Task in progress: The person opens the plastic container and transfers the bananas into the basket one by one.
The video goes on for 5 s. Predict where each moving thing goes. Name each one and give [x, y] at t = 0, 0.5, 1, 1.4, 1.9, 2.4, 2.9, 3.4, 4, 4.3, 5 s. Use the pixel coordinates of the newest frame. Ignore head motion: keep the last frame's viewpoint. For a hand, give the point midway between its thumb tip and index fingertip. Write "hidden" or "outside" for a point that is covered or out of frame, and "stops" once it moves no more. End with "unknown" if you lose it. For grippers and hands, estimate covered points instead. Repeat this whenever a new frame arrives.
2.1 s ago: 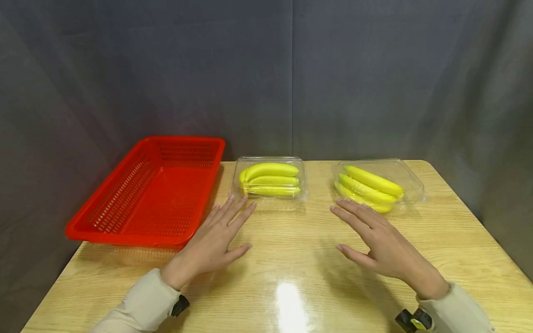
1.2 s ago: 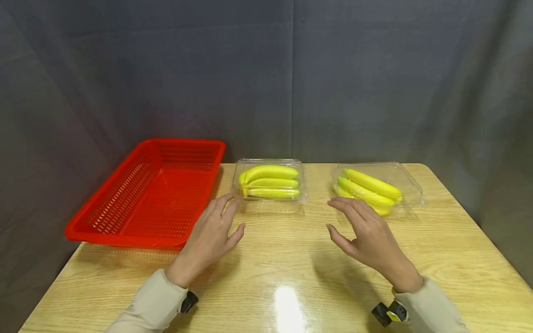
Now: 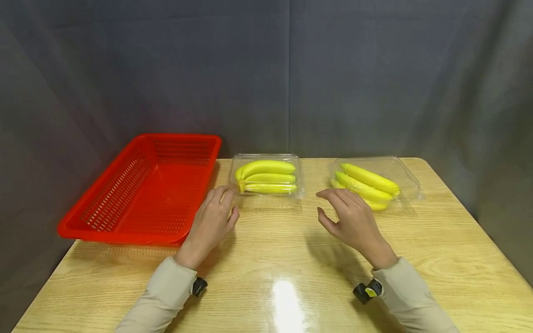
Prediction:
right hand: [317, 200] [314, 200] [310, 199] [306, 198] [303, 196] stops

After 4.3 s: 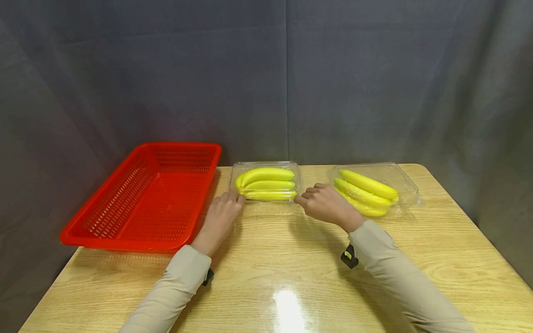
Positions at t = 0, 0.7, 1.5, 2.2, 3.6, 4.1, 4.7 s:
clear plastic clamshell container: [266, 185] [267, 186] [271, 188] [274, 190] stops
left hand: [237, 201] [238, 200] [243, 198] [246, 198] [248, 200] [248, 198] [250, 196]

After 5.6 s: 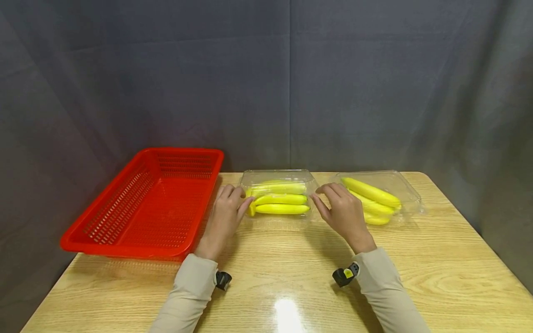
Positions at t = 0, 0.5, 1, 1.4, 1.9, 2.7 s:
left hand: [252, 197] [253, 194] [252, 189] [249, 182] [245, 176] [242, 172]
right hand: [313, 193] [316, 189] [316, 186] [317, 182] [318, 176] [318, 173]

